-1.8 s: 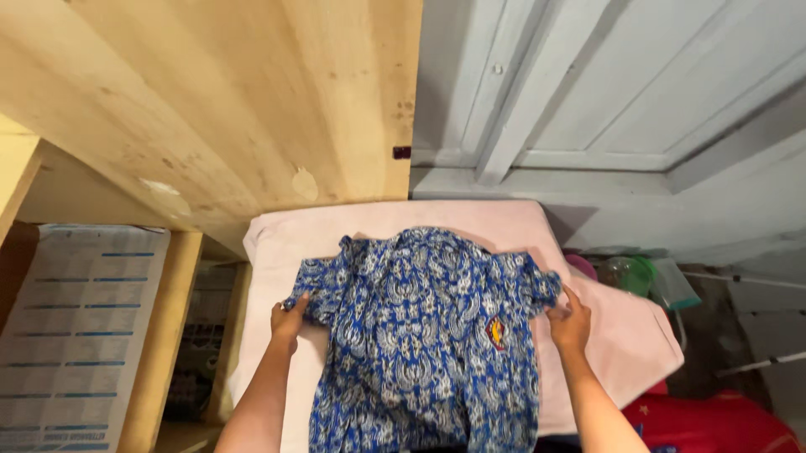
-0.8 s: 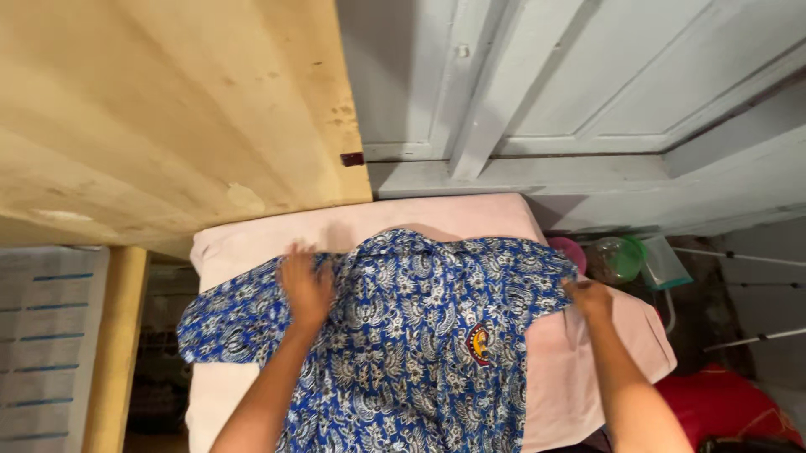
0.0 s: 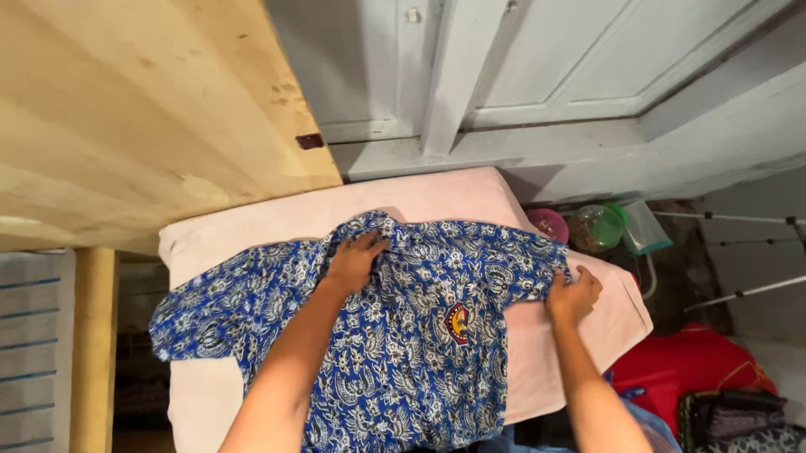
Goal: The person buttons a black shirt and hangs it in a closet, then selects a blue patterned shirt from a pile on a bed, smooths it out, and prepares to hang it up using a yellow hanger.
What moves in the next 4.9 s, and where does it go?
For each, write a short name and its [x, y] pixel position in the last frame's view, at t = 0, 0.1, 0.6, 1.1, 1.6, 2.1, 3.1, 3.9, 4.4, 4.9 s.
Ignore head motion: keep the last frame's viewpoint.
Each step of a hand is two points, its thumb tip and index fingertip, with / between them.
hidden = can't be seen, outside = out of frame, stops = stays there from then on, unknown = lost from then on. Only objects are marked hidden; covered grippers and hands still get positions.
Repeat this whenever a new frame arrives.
blue patterned shirt: [384, 333] [383, 338] [379, 344] [386, 337] [385, 333] [381, 335] [375, 337] [378, 333] [376, 345] [368, 334]
left hand: [367, 259]/[386, 240] [348, 263]/[356, 242] [221, 306]/[166, 302] [175, 317]/[171, 322] [271, 406]/[252, 406] [290, 435]/[285, 433] outside [335, 444]/[320, 435] outside/[324, 449] [343, 439]/[315, 432]
right hand: [560, 273]/[579, 269] [537, 279]/[551, 270] [323, 264]/[324, 252] [348, 246]/[349, 230] [317, 374]/[330, 387] [340, 405]/[344, 403] outside [444, 439]/[462, 437] outside [429, 452]/[438, 440]

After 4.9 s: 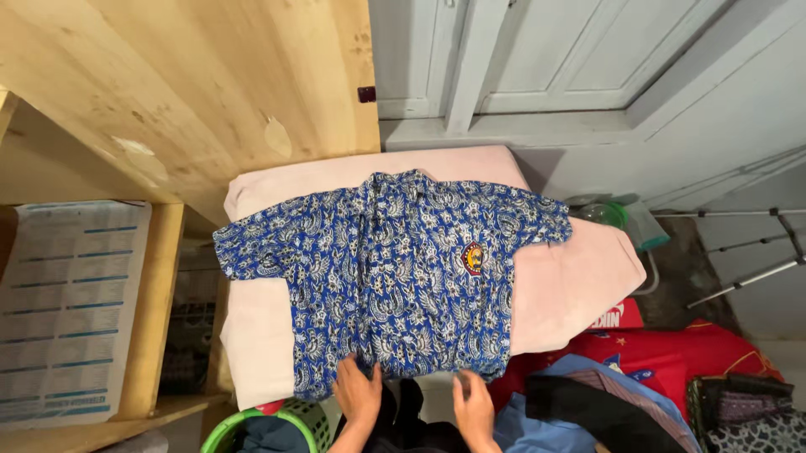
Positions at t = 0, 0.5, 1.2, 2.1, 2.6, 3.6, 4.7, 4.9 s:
left hand: [376, 365]/[352, 358] [372, 363]/[361, 349] [400, 371]/[378, 366] [430, 241]/[408, 240] [431, 248]/[418, 255] [426, 279]/[415, 290] [335, 313]/[302, 301] [271, 314]/[232, 306]
right hand: [453, 381]/[461, 372] [366, 263]/[367, 267] [411, 228]/[425, 228] [478, 335]/[487, 337] [488, 374]/[459, 373] [473, 419]/[477, 421] [346, 273]/[350, 242] [286, 291]/[283, 252]

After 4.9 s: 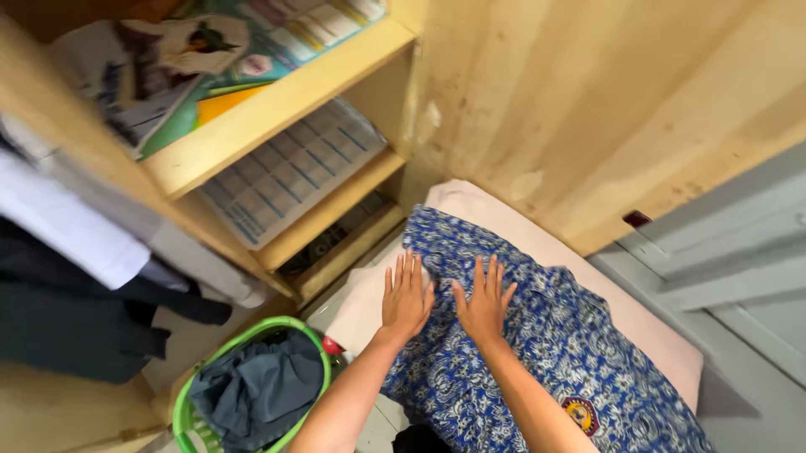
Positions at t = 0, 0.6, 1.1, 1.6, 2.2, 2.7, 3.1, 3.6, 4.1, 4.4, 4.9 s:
yellow wire hanger: hidden hidden outside outside outside outside outside [5, 252] [295, 317] [429, 339] [522, 397]
left hand: [431, 287]/[416, 256] [308, 252]/[277, 220] [104, 252]/[36, 224] outside outside outside outside [94, 272]/[29, 254] [322, 352]/[318, 337] [414, 370]/[416, 357] [468, 379]/[475, 379]
right hand: [454, 284]/[480, 259] [306, 252]/[325, 208] [102, 256]/[109, 192] outside outside outside outside [184, 317]/[174, 312] [369, 367]/[363, 360] [475, 428]/[469, 413] outside

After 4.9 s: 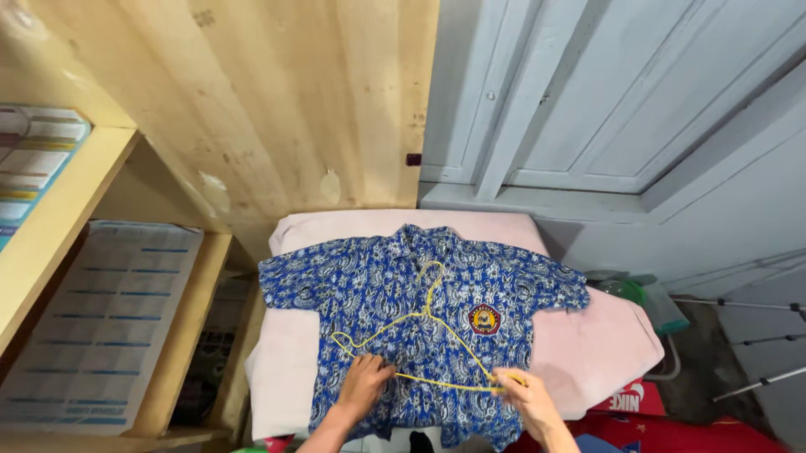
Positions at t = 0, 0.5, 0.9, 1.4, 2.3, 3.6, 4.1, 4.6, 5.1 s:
yellow wire hanger: [426, 351] [472, 307] [484, 296] [469, 296] [412, 264] [409, 264] [411, 268] [421, 266] [426, 257]
left hand: [388, 377]/[394, 372] [414, 336]/[401, 319] [412, 336]/[395, 330] [392, 339]/[384, 335] [410, 315]/[405, 307] [413, 297]/[424, 290] [423, 302]/[424, 302] [432, 302]/[434, 299] [414, 254]/[419, 238]
right hand: [502, 377]/[494, 373] [498, 363]/[507, 372] [520, 352]/[532, 348] [520, 331]/[525, 322] [451, 293]/[457, 283] [469, 298]/[472, 298] [459, 301]/[461, 294] [451, 315]/[454, 310] [449, 322]/[451, 320]

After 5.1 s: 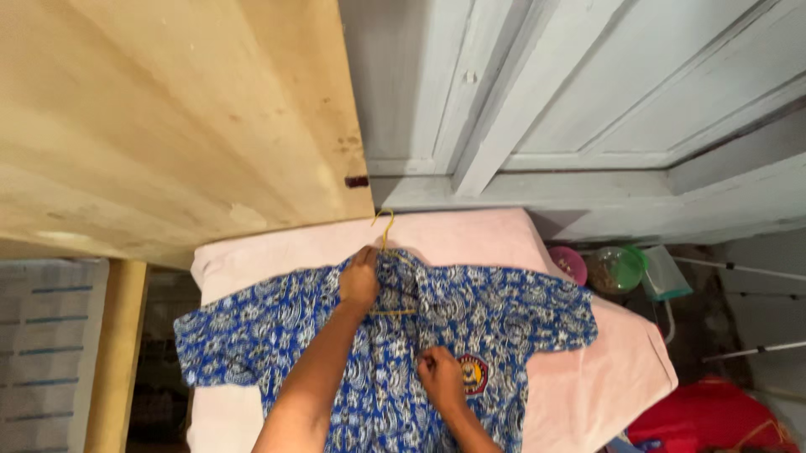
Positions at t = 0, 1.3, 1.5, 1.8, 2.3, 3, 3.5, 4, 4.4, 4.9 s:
blue patterned shirt: [393, 361] [392, 360] [393, 365] [393, 365] [399, 363] [398, 377] [393, 374] stops
left hand: [372, 276]/[377, 254] [346, 276]/[338, 261] [344, 347]/[324, 326] [381, 396]/[369, 366] [294, 431]/[274, 441] outside [223, 433]/[202, 433] [258, 310]/[249, 284] [275, 280]/[269, 266] [339, 274]/[335, 266]
right hand: [423, 362]/[425, 359] [424, 358]/[425, 346] [431, 365]/[432, 352] [405, 378]/[407, 359] [513, 396]/[543, 400] outside/[499, 451] [576, 387]/[583, 387] [530, 286]/[535, 280] [498, 262]/[500, 254] [411, 271]/[422, 254]

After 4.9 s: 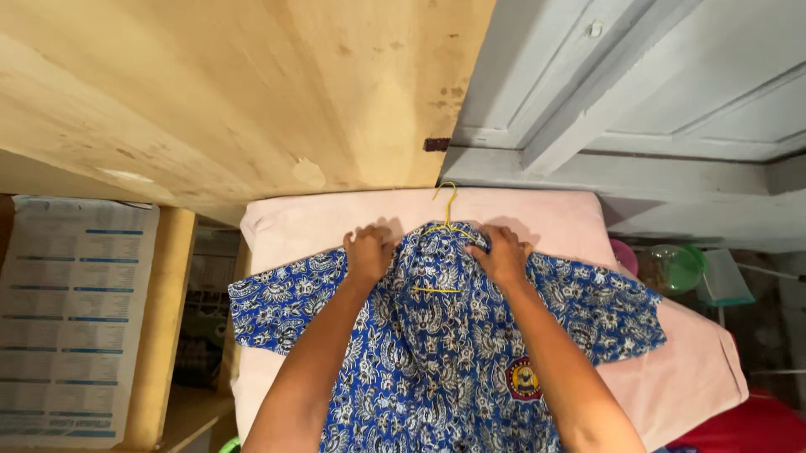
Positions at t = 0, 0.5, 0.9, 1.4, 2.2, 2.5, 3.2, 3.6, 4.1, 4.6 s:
left hand: [393, 243]/[389, 234] [425, 288]/[420, 289] [428, 284]/[424, 283] [437, 293]/[437, 289] [440, 289]/[439, 288] stops
right hand: [471, 247]/[485, 230] [466, 292]/[471, 304] [473, 285]/[472, 285] [450, 295]/[450, 291] [453, 294]/[452, 291] [449, 289]/[450, 287] [449, 290]/[449, 286] [451, 293]/[450, 287] stops

